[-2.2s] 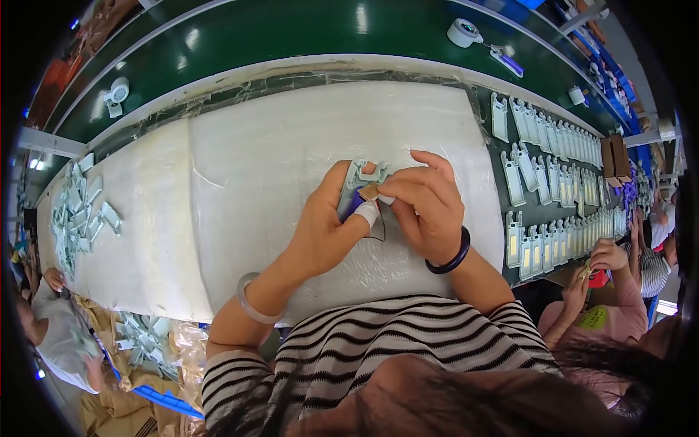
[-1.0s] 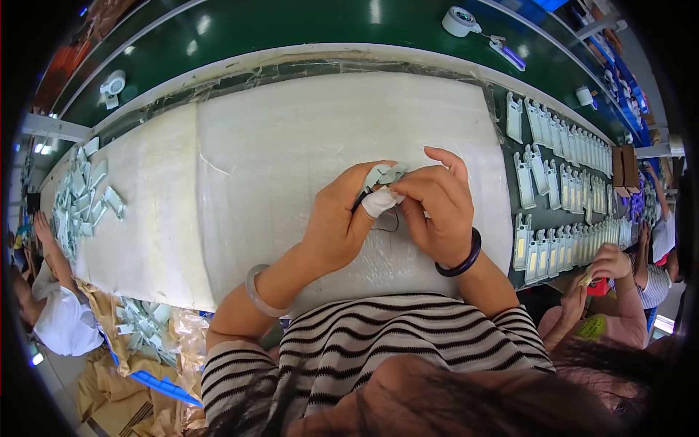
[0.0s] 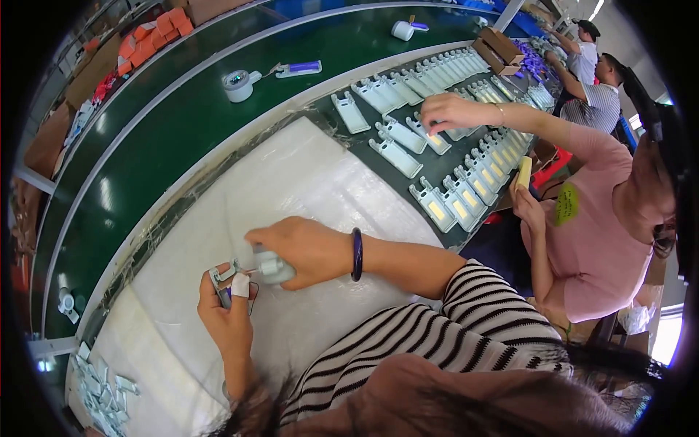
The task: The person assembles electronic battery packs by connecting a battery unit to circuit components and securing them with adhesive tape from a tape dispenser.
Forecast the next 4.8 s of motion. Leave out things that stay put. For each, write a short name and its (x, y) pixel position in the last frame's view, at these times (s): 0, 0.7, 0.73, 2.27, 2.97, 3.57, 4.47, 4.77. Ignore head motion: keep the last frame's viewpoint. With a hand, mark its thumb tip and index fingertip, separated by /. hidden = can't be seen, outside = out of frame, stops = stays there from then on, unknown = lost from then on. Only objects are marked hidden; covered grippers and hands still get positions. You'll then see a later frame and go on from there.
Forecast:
mint mini fan assembly with wired purple battery handle: (253, 275) (260, 249) (260, 249) (261, 254) (127, 210) (78, 261) stops
mint mini fan assembly with wired purple battery handle: (251, 81) (251, 81) (251, 81) (251, 81) (196, 115) (216, 191) (237, 282) (244, 281)
left hand: (237, 274)/(231, 265) (255, 270)/(249, 264) (255, 270)/(249, 264) (257, 263)/(254, 254) (118, 187)/(112, 188) (246, 204)/(223, 182) (270, 298)/(262, 268) (250, 281)/(254, 262)
right hand: (283, 283)/(253, 241) (282, 243)/(258, 191) (283, 242)/(257, 191) (280, 244)/(253, 194) (244, 100)/(226, 91) (241, 176)/(229, 167) (292, 268)/(280, 267) (302, 276)/(289, 275)

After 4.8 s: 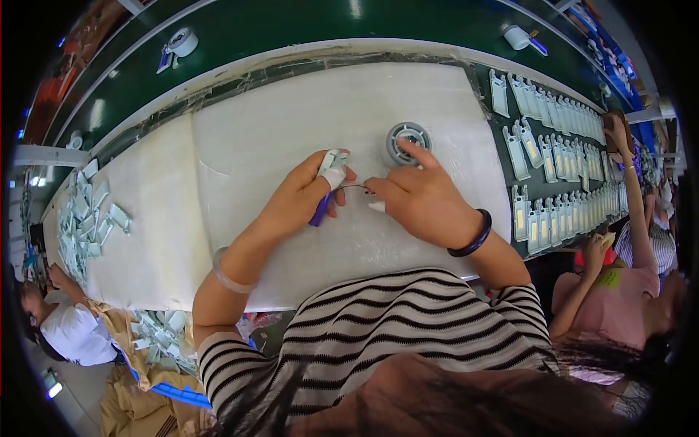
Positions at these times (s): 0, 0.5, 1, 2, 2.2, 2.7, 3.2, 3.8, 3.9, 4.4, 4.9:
mint mini fan assembly with wired purple battery handle: (377, 169) (375, 164) (355, 174) (350, 184) (349, 186) (351, 186) (365, 179) (320, 169) (318, 165) (344, 168) (313, 169)
left hand: (342, 175)/(349, 160) (346, 178)/(354, 157) (349, 192)/(352, 160) (362, 208)/(359, 175) (362, 208)/(359, 174) (365, 204)/(365, 174) (359, 198)/(362, 171) (311, 182)/(305, 172) (310, 174)/(299, 167) (314, 181)/(305, 156) (320, 181)/(308, 164)
right hand: (393, 199)/(383, 192) (390, 178)/(390, 173) (389, 185)/(374, 171) (382, 197)/(372, 188) (379, 197)/(371, 186) (384, 194)/(372, 188) (375, 199)/(368, 192) (357, 192)/(360, 165) (361, 196)/(363, 156) (371, 183)/(372, 148) (354, 192)/(357, 165)

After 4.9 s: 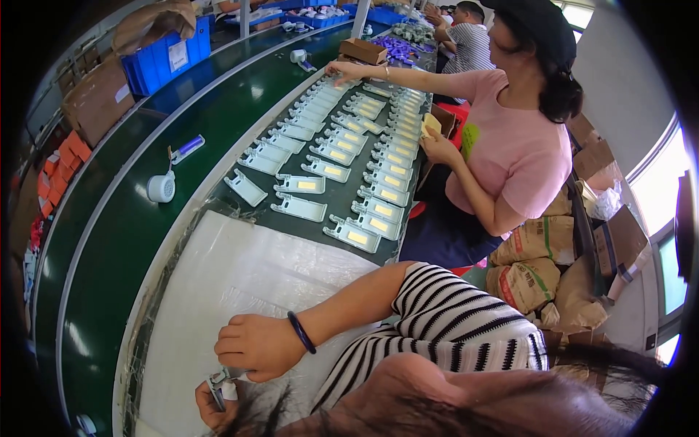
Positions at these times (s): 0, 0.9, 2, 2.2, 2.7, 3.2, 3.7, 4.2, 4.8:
mint mini fan assembly with wired purple battery handle: (223, 385) (247, 361) (97, 382) stops
mint mini fan assembly with wired purple battery handle: (167, 178) hidden (136, 219) (139, 217) (213, 328) (247, 343) (220, 333) stops
left hand: (233, 387)/(218, 383) (236, 378)/(225, 373) (146, 236)/(119, 224) (147, 230)/(128, 224) (248, 344)/(210, 315) (236, 342)/(208, 302) (229, 330)/(206, 316) (208, 326)/(211, 311) (230, 336)/(214, 311)
right hand: (252, 374)/(230, 363) (267, 362)/(211, 335) (253, 354)/(211, 333) (244, 345)/(208, 317) (221, 292)/(217, 309) (239, 329)/(250, 346) (250, 301)/(229, 301) (242, 304)/(219, 302) (244, 303)/(230, 305)

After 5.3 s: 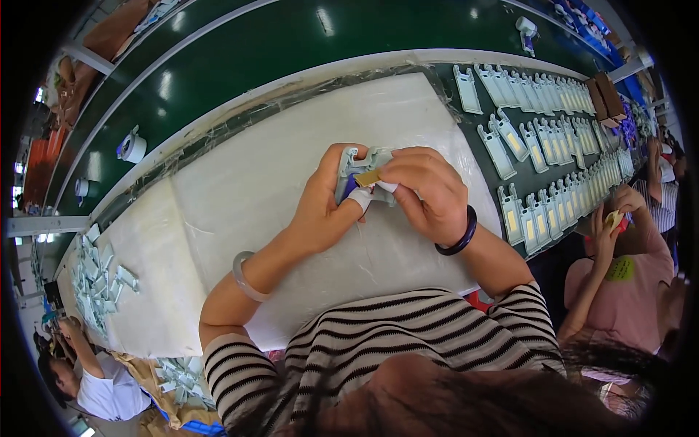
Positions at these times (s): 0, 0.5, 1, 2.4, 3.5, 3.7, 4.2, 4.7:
left hand: (364, 191)/(364, 153) (370, 200)/(370, 160) (372, 200)/(375, 163) (368, 196)/(375, 159) (373, 202)/(376, 162) (380, 201)/(379, 161) (379, 191)/(382, 151) (375, 188)/(380, 156)

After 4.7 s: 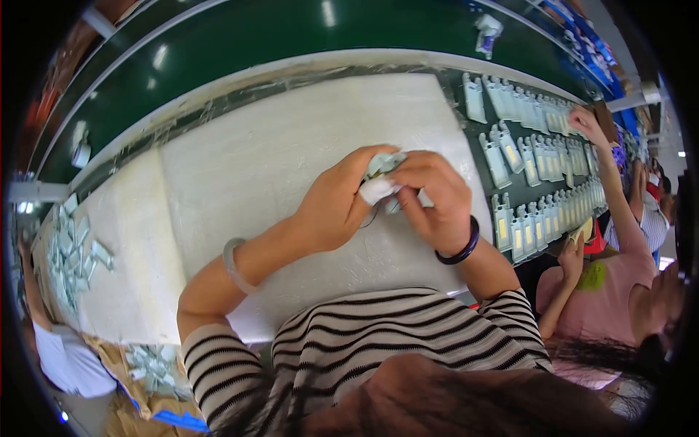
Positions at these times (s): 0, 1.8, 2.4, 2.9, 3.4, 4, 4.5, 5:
mint mini fan assembly with wired purple battery handle: (384, 175) (435, 150) (440, 146) (398, 91) (353, 29) stops
mint mini fan assembly with wired purple battery handle: (487, 33) (487, 33) (487, 33) (487, 33) (487, 33) (472, 47) (489, 200) (496, 200)
left hand: (379, 181)/(386, 150) (340, 138)/(333, 126) (338, 131)/(333, 118) (251, 75)/(250, 68) (376, 38)/(376, 26) (385, 6)/(390, 14) (344, 128)/(343, 141) (345, 122)/(356, 115)
right hand: (398, 186)/(392, 175) (376, 178)/(390, 132) (374, 175)/(389, 131) (375, 169)/(388, 122) (373, 172)/(378, 130) (381, 158)/(391, 119) (371, 158)/(375, 131) (386, 143)/(375, 142)

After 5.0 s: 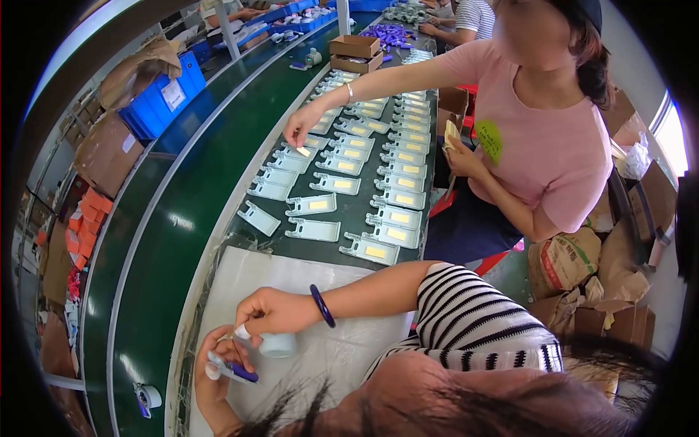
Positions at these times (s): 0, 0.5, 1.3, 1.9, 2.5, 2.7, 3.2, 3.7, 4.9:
mint mini fan assembly with wired purple battery handle: (256, 352) (234, 358) (220, 360) (233, 346) (225, 344) (225, 351) (233, 351) (235, 350) (237, 346)
left hand: (216, 357)/(229, 327) (225, 362)/(212, 339) (235, 369)/(216, 343) (232, 340)/(232, 325) (241, 341)/(232, 318) (245, 345)/(233, 320) (257, 345)/(240, 320) (261, 346)/(243, 322) (257, 337)/(247, 319)
right hand: (245, 334)/(244, 339) (254, 347)/(266, 347) (257, 339)/(247, 337) (252, 334)/(235, 332) (261, 323)/(244, 328) (261, 327)/(245, 330) (262, 327)/(248, 331) stops

